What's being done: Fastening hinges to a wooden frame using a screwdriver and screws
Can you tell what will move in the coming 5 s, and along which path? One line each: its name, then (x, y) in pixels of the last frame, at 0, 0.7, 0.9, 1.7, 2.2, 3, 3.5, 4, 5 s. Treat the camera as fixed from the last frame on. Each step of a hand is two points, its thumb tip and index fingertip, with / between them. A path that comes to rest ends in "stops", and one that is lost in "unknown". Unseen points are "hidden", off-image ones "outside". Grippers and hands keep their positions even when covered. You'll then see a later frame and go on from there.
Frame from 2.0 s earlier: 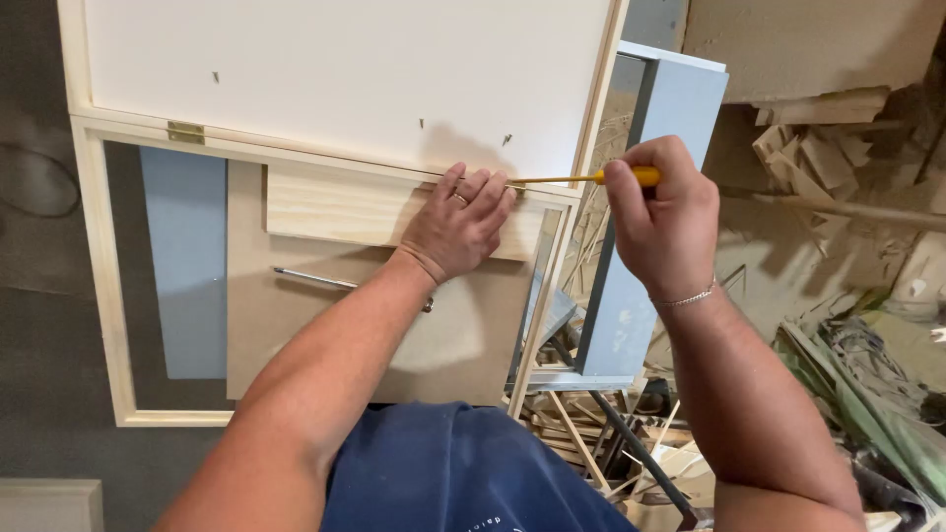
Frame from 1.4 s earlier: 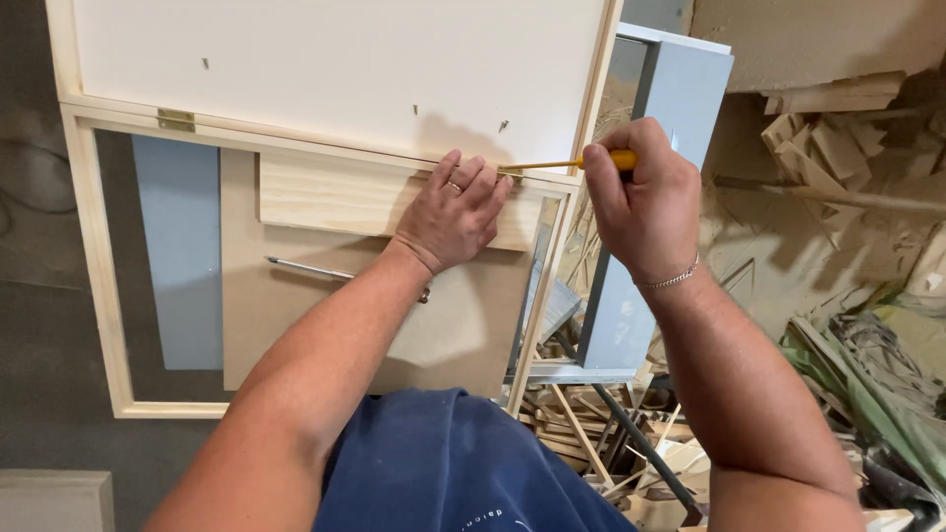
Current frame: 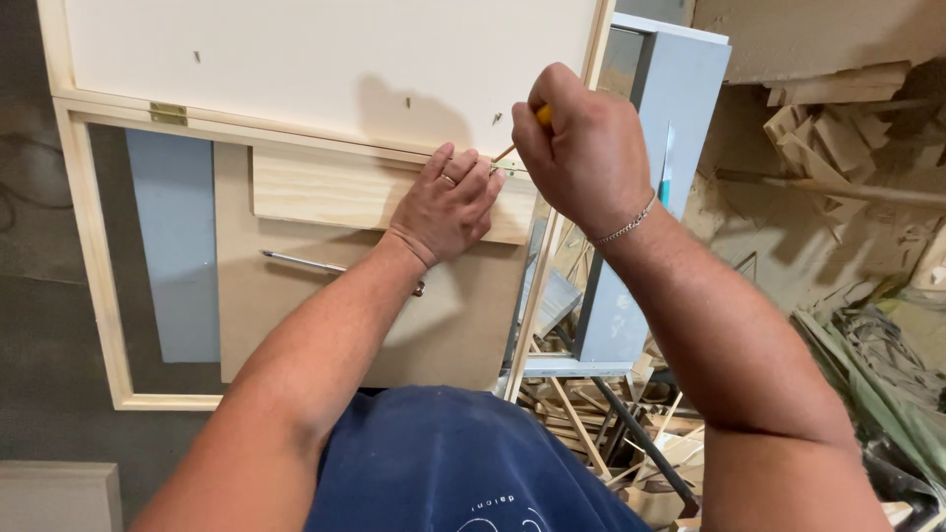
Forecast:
yellow screwdriver: (529, 130) (566, 191) (592, 244) (564, 511) (436, 479) (395, 517) (445, 523) (437, 522) (452, 505)
left hand: (489, 208)/(501, 174) (487, 202)/(500, 173) (490, 202)/(502, 174) (471, 196)/(482, 176) (290, 265)/(292, 250) (320, 170)/(315, 159) (392, 78)/(404, 96) (393, 80)/(404, 92) (472, 95)/(491, 92)
right hand: (527, 106)/(546, 120) (590, 168)/(584, 189) (585, 199)/(586, 202) (577, 409)/(580, 405) (463, 412)/(472, 400) (448, 430)/(453, 406) (473, 462)/(477, 445) (470, 453)/(471, 437) (475, 448)/(477, 431)

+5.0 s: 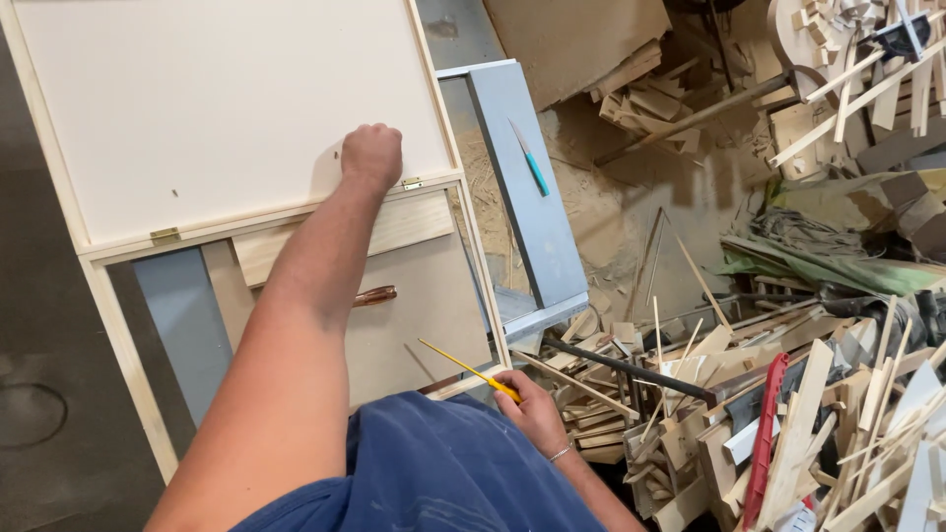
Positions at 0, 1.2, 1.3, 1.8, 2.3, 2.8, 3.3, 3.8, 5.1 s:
yellow screwdriver: (479, 375) (482, 367) (480, 363) (449, 353) (426, 357) (398, 336) (385, 266) stops
amber-handled screwdriver: (370, 296) (370, 296) (370, 296) (370, 296) (370, 296) (370, 296) (334, 301) (370, 342) (429, 315)
small metal screw: hidden hidden hidden (367, 315) (348, 318) (333, 323) (317, 328) (302, 333) (347, 315)
left hand: (379, 154)/(391, 150) (382, 213)/(389, 211) (385, 258)/(392, 244) (347, 314)/(352, 304) (340, 324)/(344, 312) (295, 323)/(294, 309) (285, 345)/(287, 333) (294, 340)/(293, 330) (339, 319)/(342, 308)
right hand: (498, 393)/(494, 382) (501, 388)/(496, 378) (499, 384)/(495, 371) (478, 371)/(473, 351) (456, 378)/(449, 359) (422, 345)/(420, 330) (374, 301)/(375, 286) (424, 340)/(418, 322) (479, 313)/(473, 303)

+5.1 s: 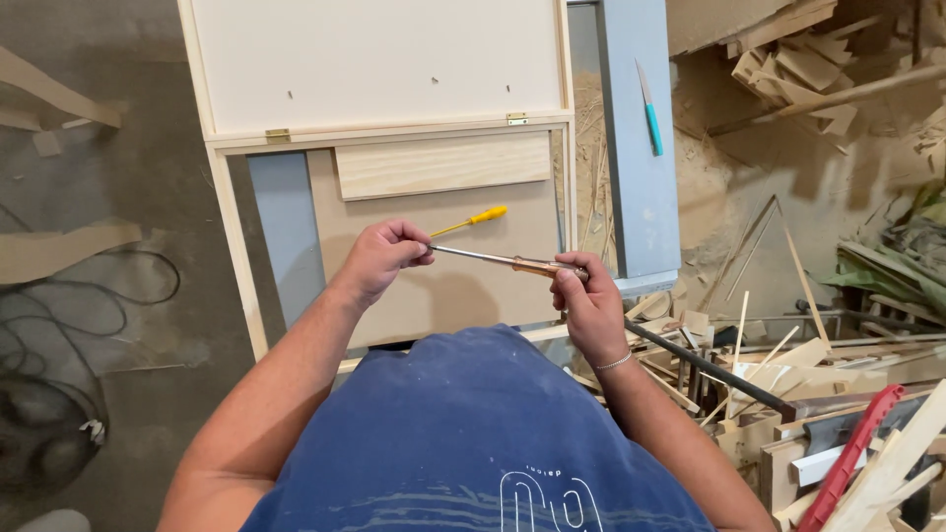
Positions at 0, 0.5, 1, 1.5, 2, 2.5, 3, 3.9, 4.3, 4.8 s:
amber-handled screwdriver: (514, 262) (534, 257) (552, 246) (548, 247) (540, 244) (581, 156) (574, 106) (572, 96) (572, 97) (565, 100)
small metal screw: (430, 247) (447, 243) (462, 234) (456, 232) (458, 225) (504, 149) (511, 120) (506, 108) (504, 108) (504, 116)
left hand: (422, 249)/(427, 239) (440, 245)/(444, 235) (455, 237)/(457, 226) (449, 236)/(452, 226) (453, 230)/(455, 225) (499, 152)/(501, 149) (498, 124)/(512, 120) (503, 115)/(506, 113) (498, 113)/(502, 110) (498, 120)/(503, 116)
right hand: (565, 270)/(560, 259) (584, 267)/(580, 254) (606, 250)/(601, 238) (597, 258)/(593, 244) (591, 254)/(586, 241) (626, 160)/(624, 149) (605, 105)/(608, 96) (604, 96)/(605, 87) (606, 98)/(609, 89) (596, 104)/(598, 98)

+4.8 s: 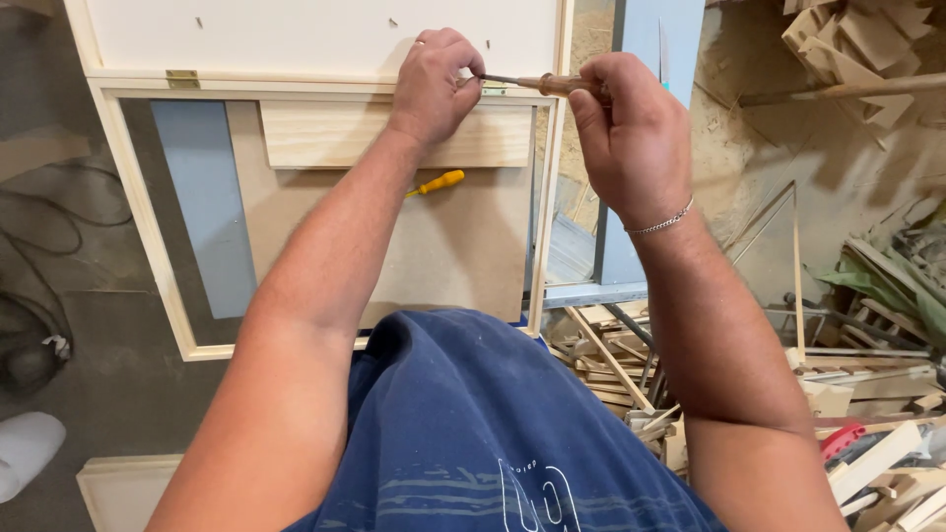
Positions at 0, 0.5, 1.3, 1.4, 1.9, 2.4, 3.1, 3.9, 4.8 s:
amber-handled screwdriver: (545, 83) (526, 74) (515, 79) (516, 79) (521, 73) (517, 75) (523, 76) (523, 84) (529, 82)
right hand: (584, 96)/(589, 88) (555, 89)/(558, 68) (536, 93)/(536, 81) (537, 88)/(538, 77) (545, 73)/(548, 67) (540, 74)/(543, 66) (552, 80)/(551, 68) (547, 93)/(552, 77) (557, 89)/(561, 70)

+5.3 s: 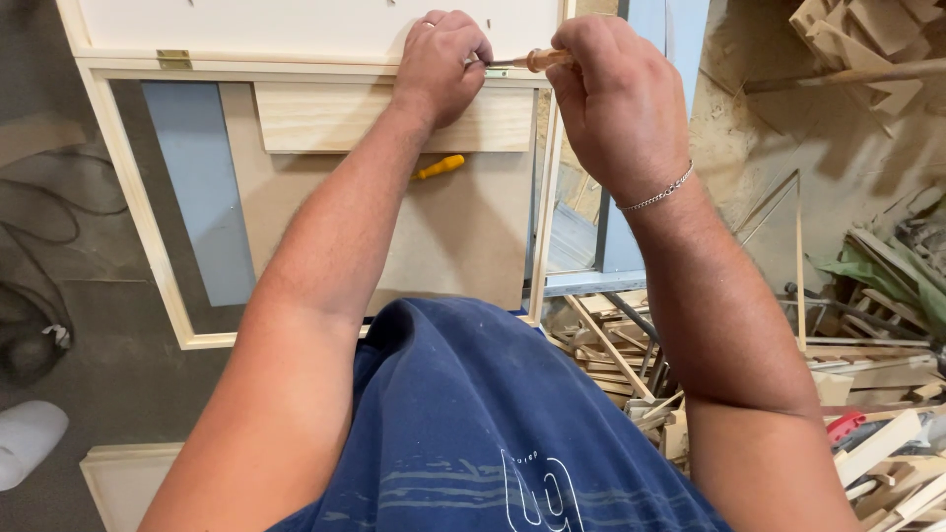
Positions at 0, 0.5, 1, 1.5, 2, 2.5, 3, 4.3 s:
amber-handled screwdriver: (535, 59) (519, 67) (535, 60) (546, 53) (539, 52) (536, 34) (531, 39) (538, 11)
left hand: (473, 65)/(485, 65) (474, 67)/(485, 65) (482, 65)/(486, 65) (483, 69)/(488, 66) (484, 66)/(490, 64) (480, 61)/(497, 57) (488, 56)/(496, 60) (494, 58)/(491, 61)
right hand: (563, 68)/(568, 50) (548, 87)/(534, 72) (559, 66)/(565, 49) (573, 36)/(592, 34) (547, 48)/(584, 34) (568, 33)/(578, 12) (543, 30)/(587, 15) (560, 7)/outside

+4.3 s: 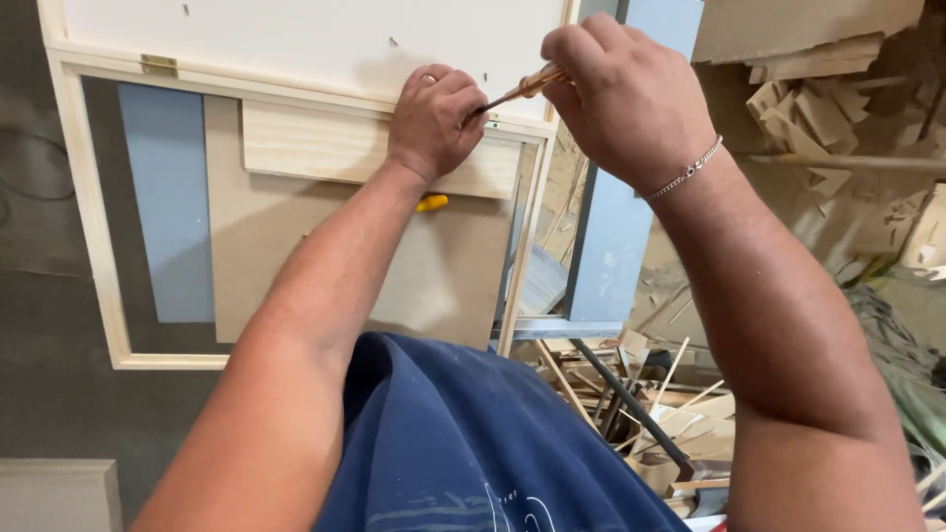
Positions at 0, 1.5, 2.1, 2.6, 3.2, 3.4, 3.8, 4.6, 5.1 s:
small metal screw: (477, 112) (471, 100) (472, 96) (471, 94) (457, 100) (465, 103) (459, 101) stops
left hand: (481, 112)/(478, 115) (454, 124)/(469, 110) (455, 131)/(473, 112) (449, 126)/(470, 113) (445, 141)/(463, 115) (447, 137)/(465, 110) (450, 147)/(463, 112) (446, 153)/(462, 115) (445, 153)/(460, 115)
right hand: (550, 85)/(561, 59) (534, 81)/(589, 73) (538, 61)/(569, 40) (535, 109)/(557, 56) (544, 89)/(560, 68) (557, 106)/(591, 91) (565, 99)/(591, 67) (537, 73)/(582, 40) (533, 89)/(583, 40)

